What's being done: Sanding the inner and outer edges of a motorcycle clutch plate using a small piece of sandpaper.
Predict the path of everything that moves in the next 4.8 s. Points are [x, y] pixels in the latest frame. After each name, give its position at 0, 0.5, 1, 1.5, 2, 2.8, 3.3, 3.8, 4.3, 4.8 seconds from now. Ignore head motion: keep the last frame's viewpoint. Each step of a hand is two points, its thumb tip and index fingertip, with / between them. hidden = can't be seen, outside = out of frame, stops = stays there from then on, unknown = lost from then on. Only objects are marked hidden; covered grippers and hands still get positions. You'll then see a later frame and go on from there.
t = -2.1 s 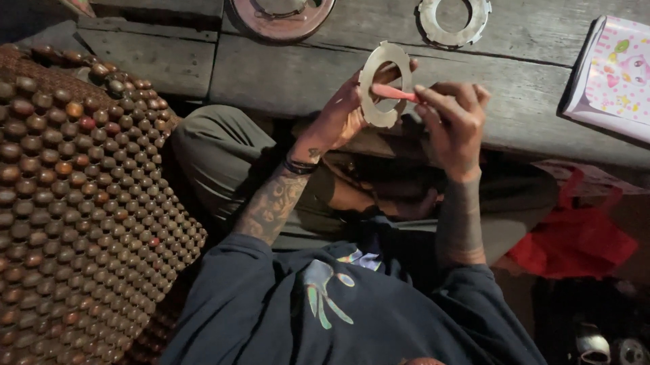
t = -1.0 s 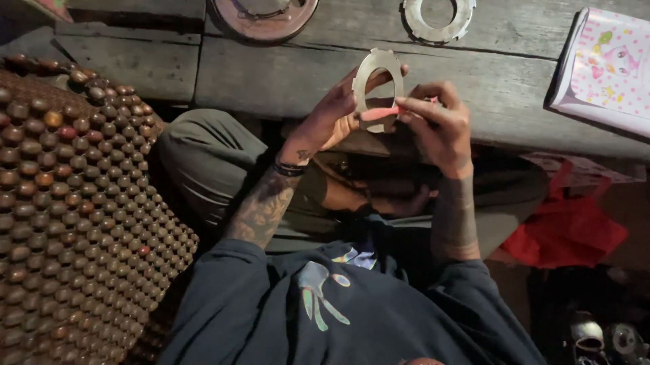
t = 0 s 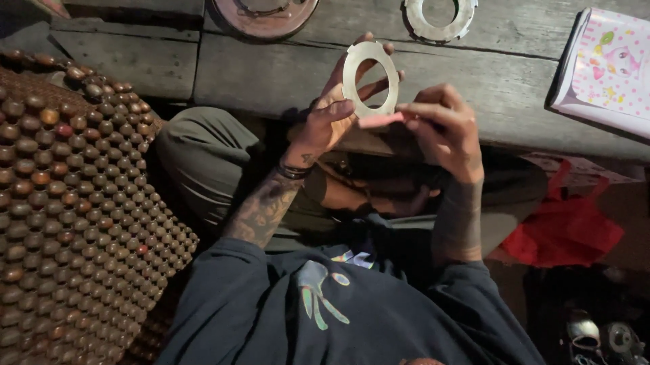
metal clutch plate ring: [370, 81] [367, 79] [361, 76] [360, 76] [362, 77] [370, 87] [377, 95] [380, 98] stops
pink toothbrush: [392, 119] [396, 118] [414, 99] [407, 110] [408, 107] [433, 86] [416, 98] [436, 77] [406, 90] [411, 85]
small tan sandpaper piece: [344, 119] [339, 118] [334, 117] [331, 118] [329, 119] [332, 120] [334, 125] hidden hidden hidden
left hand: [354, 111]/[369, 35] [351, 113]/[361, 32] [339, 98]/[359, 30] [330, 87]/[360, 32] [324, 74]/[363, 55] [334, 81]/[371, 69] [348, 89]/[370, 74] [352, 103]/[381, 66] [355, 105]/[387, 60] [352, 104]/[382, 66]
right hand: [409, 121]/[404, 103] [415, 123]/[410, 108] [426, 115]/[422, 98] [424, 121]/[421, 104] [425, 113]/[423, 99] [441, 98]/[444, 84] [433, 102]/[436, 87] [447, 97]/[451, 79] [424, 105]/[426, 86] [420, 97]/[424, 80]

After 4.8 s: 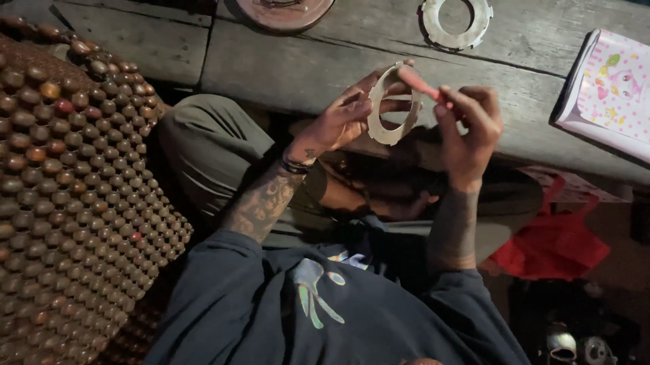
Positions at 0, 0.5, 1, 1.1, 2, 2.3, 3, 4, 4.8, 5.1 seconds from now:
metal clutch plate ring: [394, 103] [399, 105] [400, 103] [398, 106] [400, 107] [401, 111] stops
pink toothbrush: [427, 89] [423, 95] [417, 102] [432, 91] [428, 95] [426, 97] [430, 100] [423, 113] stops
left hand: [367, 103]/[399, 67] [377, 107]/[405, 67] [379, 109]/[408, 69] [379, 111]/[408, 70] [383, 113]/[414, 70] [383, 122]/[419, 73] [374, 120]/[415, 74] stops
right hand: [434, 102]/[441, 86] [431, 111]/[436, 93] [428, 116]/[431, 97] [436, 112]/[442, 93] [433, 116]/[436, 97] [434, 114]/[437, 93] [430, 121]/[434, 102] stops

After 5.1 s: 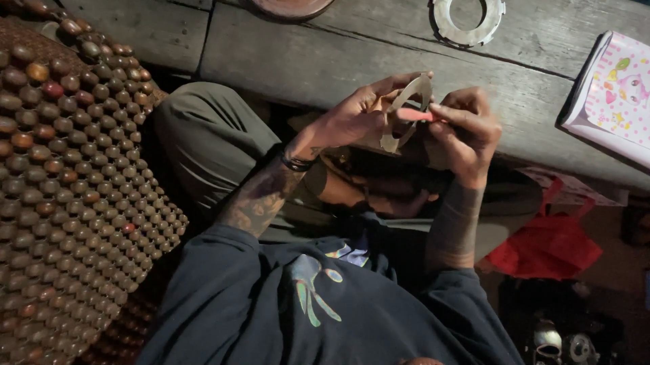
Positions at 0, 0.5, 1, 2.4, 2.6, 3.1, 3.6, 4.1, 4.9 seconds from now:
pink toothbrush: [425, 117] [425, 116] [426, 113] [423, 116] [438, 94] [434, 97] [408, 134] [431, 106] [423, 110]
left hand: [382, 117]/[423, 71] [387, 120]/[424, 74] [386, 121]/[426, 71] [383, 117]/[424, 87] [385, 119]/[426, 87] [379, 109]/[414, 78] [382, 103]/[420, 82] [381, 104]/[419, 83] [377, 106]/[423, 78]
right hand: [431, 122]/[435, 105] [432, 124]/[435, 106] [433, 123]/[436, 105] [430, 123]/[434, 106] [437, 117]/[441, 101] [437, 112]/[444, 95] [422, 132]/[426, 116] [433, 123]/[437, 108] [433, 120]/[439, 102]

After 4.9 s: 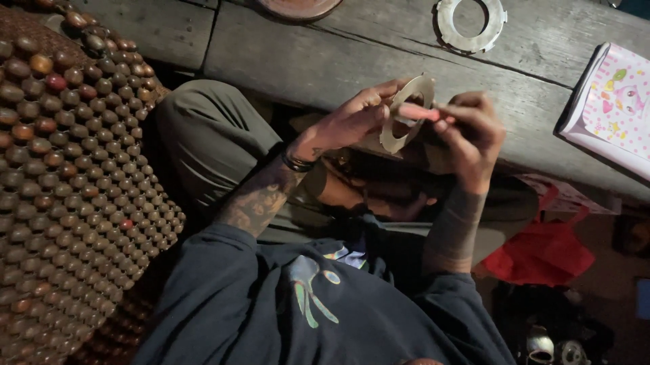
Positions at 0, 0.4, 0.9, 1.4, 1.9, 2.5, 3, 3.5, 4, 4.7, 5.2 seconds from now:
metal clutch plate ring: [407, 114] [408, 115] [408, 114] [407, 114] [402, 104] [399, 99] [395, 90] [389, 78] stops
pink toothbrush: [427, 114] [442, 103] [438, 108] [424, 123] [418, 124] [407, 142] [419, 113] [431, 111] [438, 103] [426, 113] [423, 119]
left hand: [383, 108]/[429, 82] [383, 113]/[427, 85] [384, 109]/[427, 83] [386, 105]/[424, 81] [389, 85]/[415, 65] [377, 96]/[417, 66] [376, 113]/[398, 41] [374, 100]/[382, 32] stops
right hand: [436, 124]/[442, 106] [440, 121]/[447, 106] [437, 126]/[443, 111] [430, 138]/[433, 125] [428, 141]/[430, 124] [428, 146]/[427, 127] [433, 125]/[439, 108] [440, 125]/[446, 110] [453, 120]/[458, 106] [445, 126]/[450, 113] [443, 132]/[447, 118]

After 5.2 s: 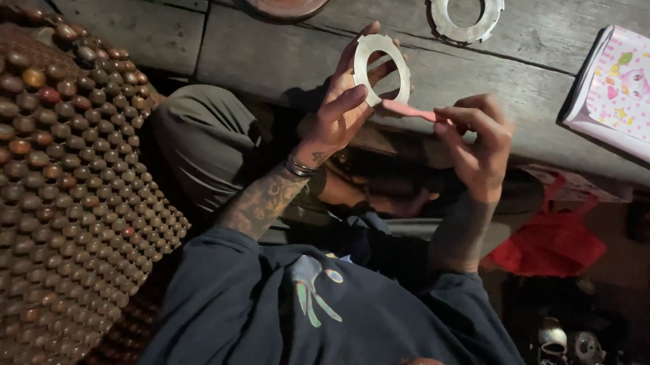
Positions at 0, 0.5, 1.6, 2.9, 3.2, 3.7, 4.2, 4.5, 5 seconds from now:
metal clutch plate ring: [382, 75] [382, 77] [381, 79] [384, 77] [383, 78] [386, 79] [387, 80] [388, 84] [391, 88]
pink toothbrush: [417, 113] [407, 119] [430, 109] [443, 105] [454, 99] [450, 109] [434, 113] [458, 100] [442, 97]
left hand: [367, 96]/[374, 27] [365, 95]/[374, 28] [362, 97]/[379, 29] [348, 69]/[389, 54] [346, 69]/[387, 55] [347, 68]/[388, 55] [350, 70]/[390, 55] [352, 69]/[396, 60] [358, 81]/[392, 67]
right hand: [438, 125]/[441, 110] [430, 132]/[432, 114] [445, 125]/[449, 108] [460, 118]/[468, 101] [469, 115]/[478, 97] [467, 122]/[477, 105] [458, 123]/[466, 107] [474, 115]/[484, 99] [463, 111]/[472, 96]

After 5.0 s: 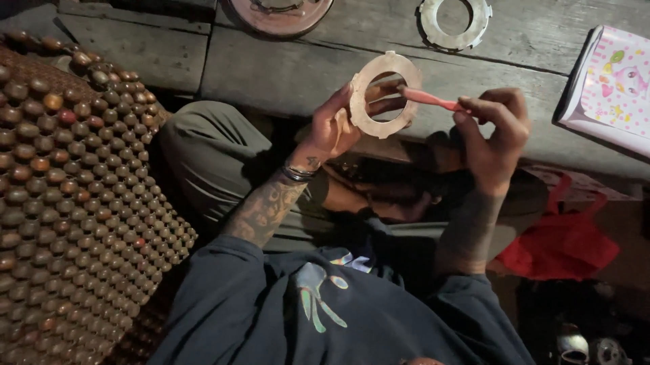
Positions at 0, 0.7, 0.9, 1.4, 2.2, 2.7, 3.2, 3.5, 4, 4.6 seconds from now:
metal clutch plate ring: [385, 94] [386, 97] [385, 96] [387, 98] [389, 97] [393, 97] [393, 99] [395, 103] stops
pink toothbrush: [437, 100] [434, 98] [437, 97] [446, 85] [428, 96] [437, 80] [428, 89] [429, 90] [409, 109] [406, 113]
left hand: [352, 90]/[385, 74] [352, 81]/[387, 78] [351, 82]/[384, 78] [351, 86]/[384, 78] [374, 89]/[387, 75] [351, 82]/[371, 88] [356, 100]/[381, 85] [362, 101]/[393, 76] stops
right hand: [458, 113]/[466, 98] [450, 102]/[457, 90] [450, 104]/[457, 92] [456, 99]/[463, 89] [442, 106]/[448, 93] [449, 93]/[456, 81] [444, 97]/[447, 84] [443, 100]/[447, 85] [427, 114]/[430, 100] [426, 120]/[427, 104]

